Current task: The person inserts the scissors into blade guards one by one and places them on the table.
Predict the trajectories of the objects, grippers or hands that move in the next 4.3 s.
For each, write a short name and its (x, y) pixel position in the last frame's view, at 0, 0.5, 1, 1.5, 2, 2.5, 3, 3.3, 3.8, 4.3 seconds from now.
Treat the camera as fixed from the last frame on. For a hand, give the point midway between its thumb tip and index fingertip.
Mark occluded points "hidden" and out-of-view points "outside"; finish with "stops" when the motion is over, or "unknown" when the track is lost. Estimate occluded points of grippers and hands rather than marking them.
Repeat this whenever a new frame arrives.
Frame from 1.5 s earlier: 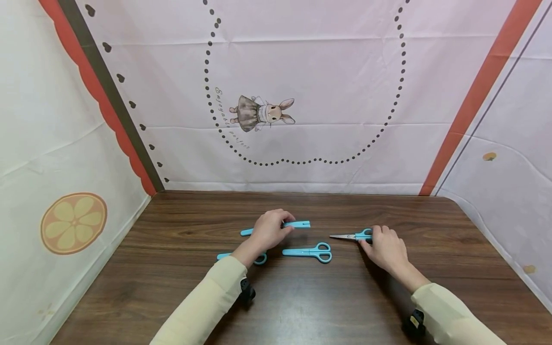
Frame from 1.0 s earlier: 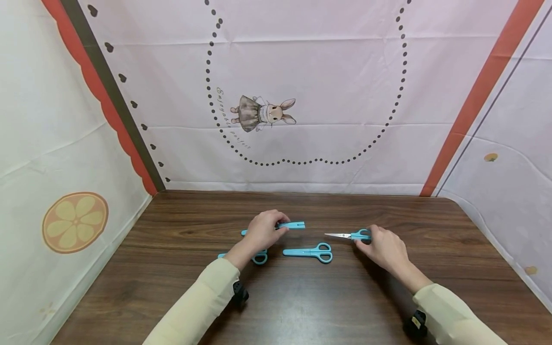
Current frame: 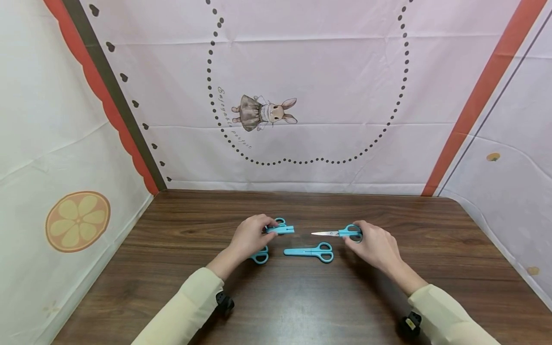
light blue scissors: (340, 233) (332, 234) (327, 234) (323, 234) (321, 235) (319, 235) stops
light blue blade guard: (280, 230) (276, 232) (275, 234) (275, 235) (277, 237) (282, 236) (286, 236) (288, 236) stops
left hand: (274, 232) (270, 234) (268, 236) (268, 238) (270, 239) (275, 239) (280, 238) (281, 239) stops
right hand: (347, 233) (339, 235) (333, 234) (330, 234) (329, 234) (329, 234) (328, 235) (326, 236) stops

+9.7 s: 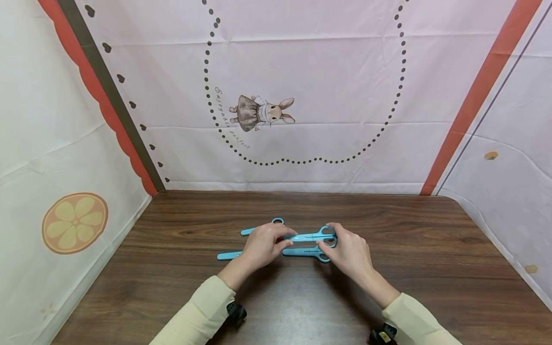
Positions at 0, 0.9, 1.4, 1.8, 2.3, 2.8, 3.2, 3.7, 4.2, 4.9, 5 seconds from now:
light blue scissors: (314, 237) (312, 239) (313, 240) (316, 238) (320, 235) (325, 234) (328, 232) (330, 232) stops
light blue blade guard: (298, 238) (297, 240) (298, 240) (301, 239) (306, 236) (311, 234) (315, 231) (318, 231) stops
left hand: (292, 240) (291, 242) (292, 242) (294, 241) (297, 238) (302, 234) (305, 232) stops
right hand: (320, 235) (319, 238) (321, 238) (323, 238) (327, 236) (331, 233) (334, 232) (337, 232) stops

